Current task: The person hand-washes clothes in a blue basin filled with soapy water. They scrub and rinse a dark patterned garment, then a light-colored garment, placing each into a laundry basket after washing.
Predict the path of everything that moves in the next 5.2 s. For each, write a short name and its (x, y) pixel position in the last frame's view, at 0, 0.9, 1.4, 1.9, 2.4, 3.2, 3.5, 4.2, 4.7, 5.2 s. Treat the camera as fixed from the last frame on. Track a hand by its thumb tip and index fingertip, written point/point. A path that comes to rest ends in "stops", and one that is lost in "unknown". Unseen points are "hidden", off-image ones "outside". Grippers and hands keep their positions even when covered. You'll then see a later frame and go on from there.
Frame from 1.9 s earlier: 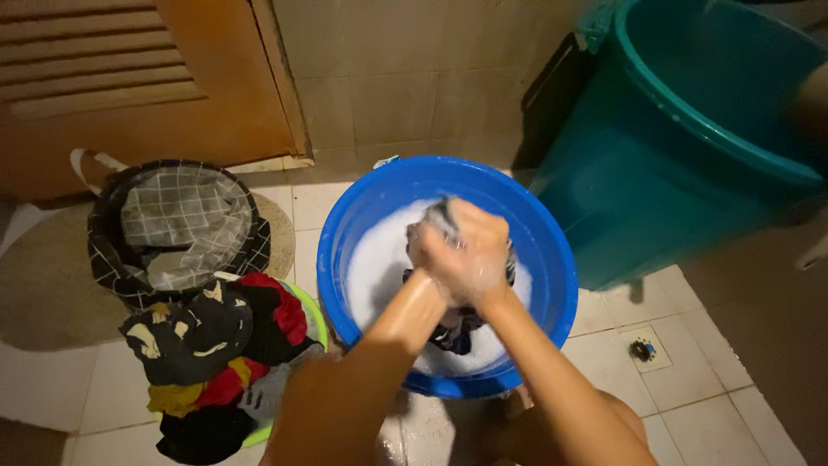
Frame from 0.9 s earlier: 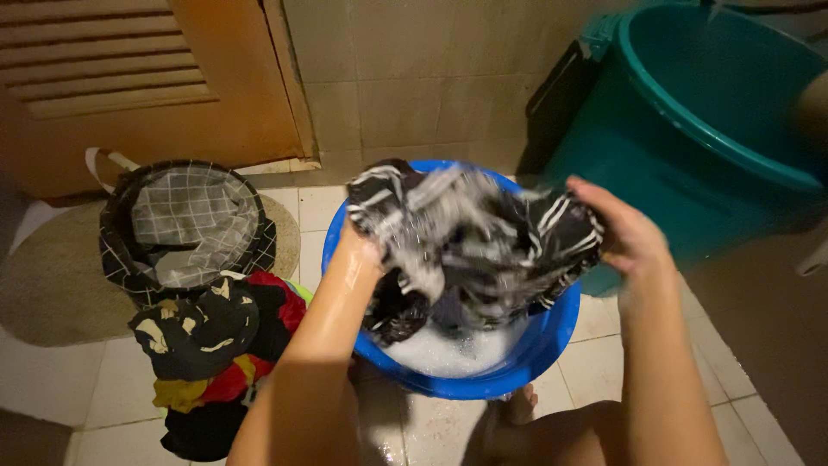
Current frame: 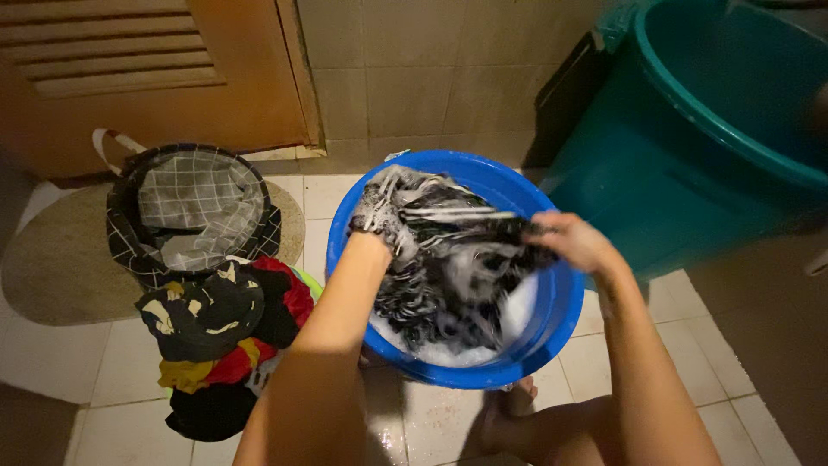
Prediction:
black garment with white stripes: (446, 265) (473, 248) (486, 262) (476, 264) (494, 240) (496, 260) (503, 229) (499, 227) (490, 244) (481, 242)
left hand: (395, 156)/(411, 164) (452, 225)/(473, 234) (451, 183)/(475, 201) (460, 192)/(479, 207) (399, 184)/(433, 186) (488, 182)/(510, 190) (483, 144)/(510, 157) (501, 121)/(534, 133) (416, 153)/(443, 156) (441, 160)/(463, 162)
right hand: (526, 240)/(518, 227) (539, 178)/(541, 193) (567, 197)/(571, 187) (530, 213)/(533, 210) (610, 204)/(589, 189) (581, 193)/(582, 203) (617, 190)/(604, 208) (495, 262)/(481, 254) (596, 195)/(587, 162) (566, 259)/(563, 242)

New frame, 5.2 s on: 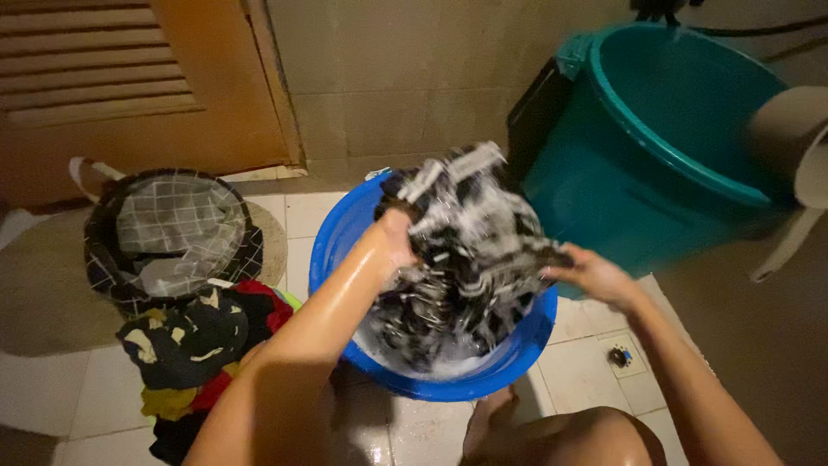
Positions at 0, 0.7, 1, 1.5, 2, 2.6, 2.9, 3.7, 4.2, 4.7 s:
black garment with white stripes: (459, 259) (458, 305) (474, 260) (457, 270) (433, 263) (474, 273) (461, 283) (435, 254) (438, 272) (434, 240)
left hand: (418, 182)/(439, 184) (460, 221)/(476, 217) (455, 227)/(468, 221) (404, 206)/(427, 205) (390, 212)/(408, 209) (454, 237)/(471, 234) (454, 242)/(470, 240) (430, 215)/(448, 208) (397, 195)/(424, 202) (392, 199)/(408, 189)
right hand: (540, 272)/(538, 256) (469, 209)/(460, 200) (569, 208)/(561, 210) (551, 232)/(538, 234) (484, 293)/(482, 280) (405, 262)/(424, 269) (483, 213)/(492, 217) (450, 305)/(439, 284) (499, 252)/(491, 243) (476, 267)/(468, 256)

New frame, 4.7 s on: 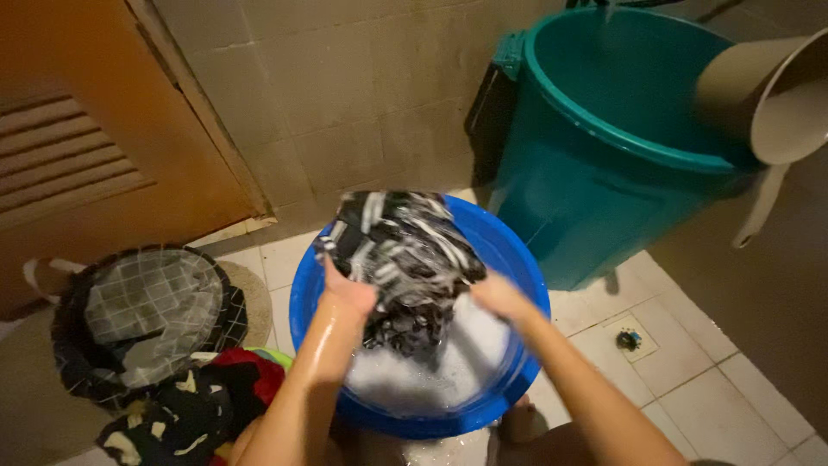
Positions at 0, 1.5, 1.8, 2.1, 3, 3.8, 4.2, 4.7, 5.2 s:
black garment with white stripes: (404, 265) (442, 288) (441, 314) (425, 288) (386, 327) (418, 317) (432, 275) (382, 293) (395, 301)
left hand: (349, 237)/(366, 222) (417, 277)/(437, 281) (419, 294)/(438, 298) (393, 292)/(413, 295) (361, 278)/(375, 287) (392, 218)/(422, 220) (400, 207)/(414, 215) (344, 195)/(350, 200) (280, 241)/(284, 240)
right hand: (454, 283)/(445, 272) (358, 297)/(363, 279) (447, 226)/(456, 228) (498, 220)/(491, 230) (414, 306)/(422, 302) (400, 220)/(406, 213) (510, 235)/(500, 241) (429, 292)/(416, 317) (511, 269)/(495, 254)

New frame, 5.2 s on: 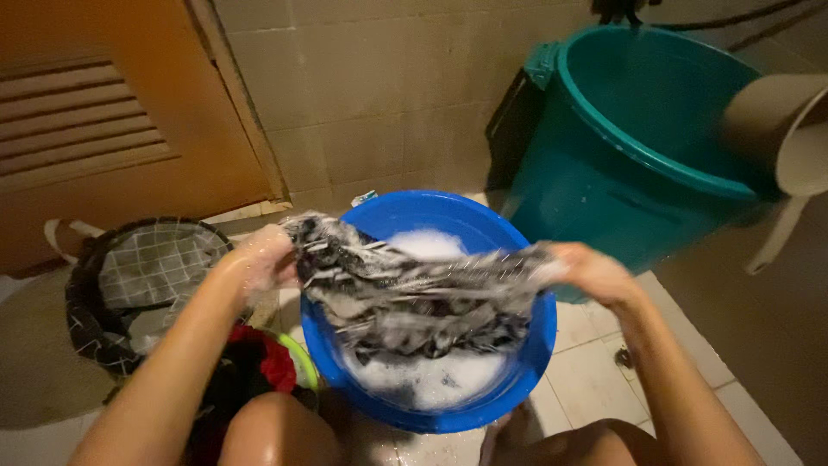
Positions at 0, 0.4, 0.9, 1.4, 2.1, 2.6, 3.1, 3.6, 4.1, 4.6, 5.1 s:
black garment with white stripes: (420, 295) (443, 283) (445, 338) (433, 289) (426, 289) (442, 318) (436, 280) (397, 286) (419, 275) (425, 315) (407, 282)
left hand: (318, 226)/(321, 225) (398, 250)/(399, 242) (463, 316)/(451, 272) (371, 320)/(379, 285) (348, 274)/(351, 267) (398, 234)/(411, 235) (388, 267)/(391, 270) (346, 189)/(375, 198) (386, 264)/(407, 264) (410, 230)/(431, 230) (348, 205)/(373, 193)
right hand: (535, 276)/(519, 260) (533, 192)/(499, 175) (421, 261)/(430, 255) (534, 241)/(525, 251) (515, 239)/(502, 215) (393, 243)/(398, 241) (528, 219)/(513, 224) (460, 270)/(446, 285) (335, 321)/(337, 309) (431, 226)/(422, 226) (432, 333)/(440, 310)

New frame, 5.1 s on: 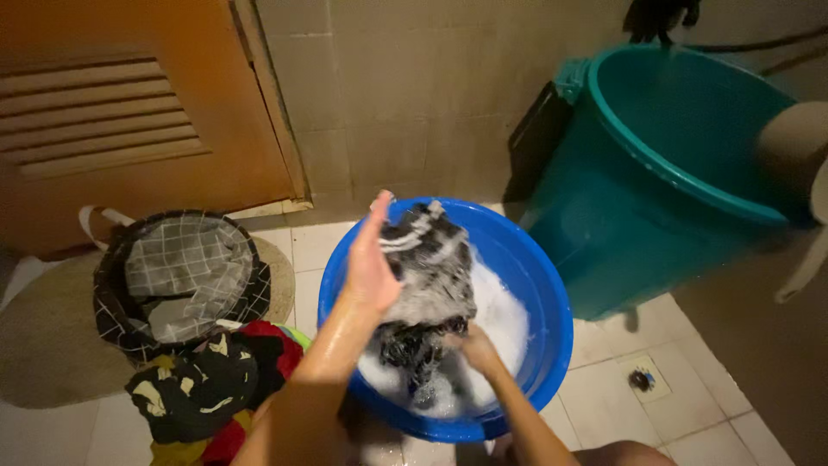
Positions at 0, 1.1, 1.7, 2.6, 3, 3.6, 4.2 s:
black garment with white stripes: (424, 285) (447, 280) (435, 322) (427, 331) (425, 289) (440, 186) (443, 249)
left hand: (375, 206)/(398, 194) (388, 226)/(387, 211) (430, 296)/(435, 250) (401, 269)/(402, 258) (427, 296)/(384, 225) (463, 262)/(424, 196) (384, 198)/(400, 191)
right hand: (444, 338)/(454, 315) (572, 231)/(567, 235) (419, 306)/(413, 273) (426, 362)/(432, 358) (432, 220)/(427, 219) (494, 76)/(470, 82) (523, 278)/(493, 278)

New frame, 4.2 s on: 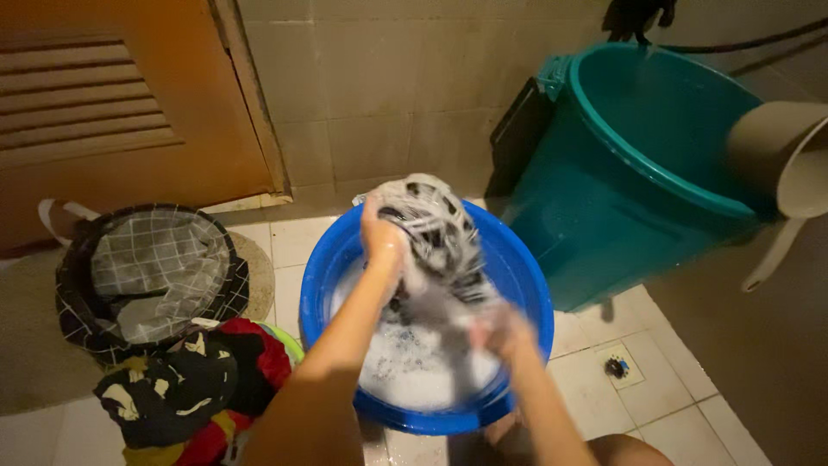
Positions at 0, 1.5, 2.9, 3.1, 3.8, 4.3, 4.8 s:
black garment with white stripes: (433, 246) (468, 254) (396, 283) (322, 279) (186, 352) (206, 393) (227, 420)
left hand: (375, 195)/(391, 188) (397, 225)/(430, 232) (416, 262)/(416, 251) (298, 248)/(297, 250) (75, 403)/(88, 367) (189, 418)/(150, 373) (176, 431)/(181, 404)
right hand: (512, 275)/(482, 275) (528, 244)/(501, 230) (407, 309)/(390, 299) (354, 297)/(359, 270) (216, 298)/(241, 299) (229, 371)/(219, 341) (247, 409)/(231, 389)

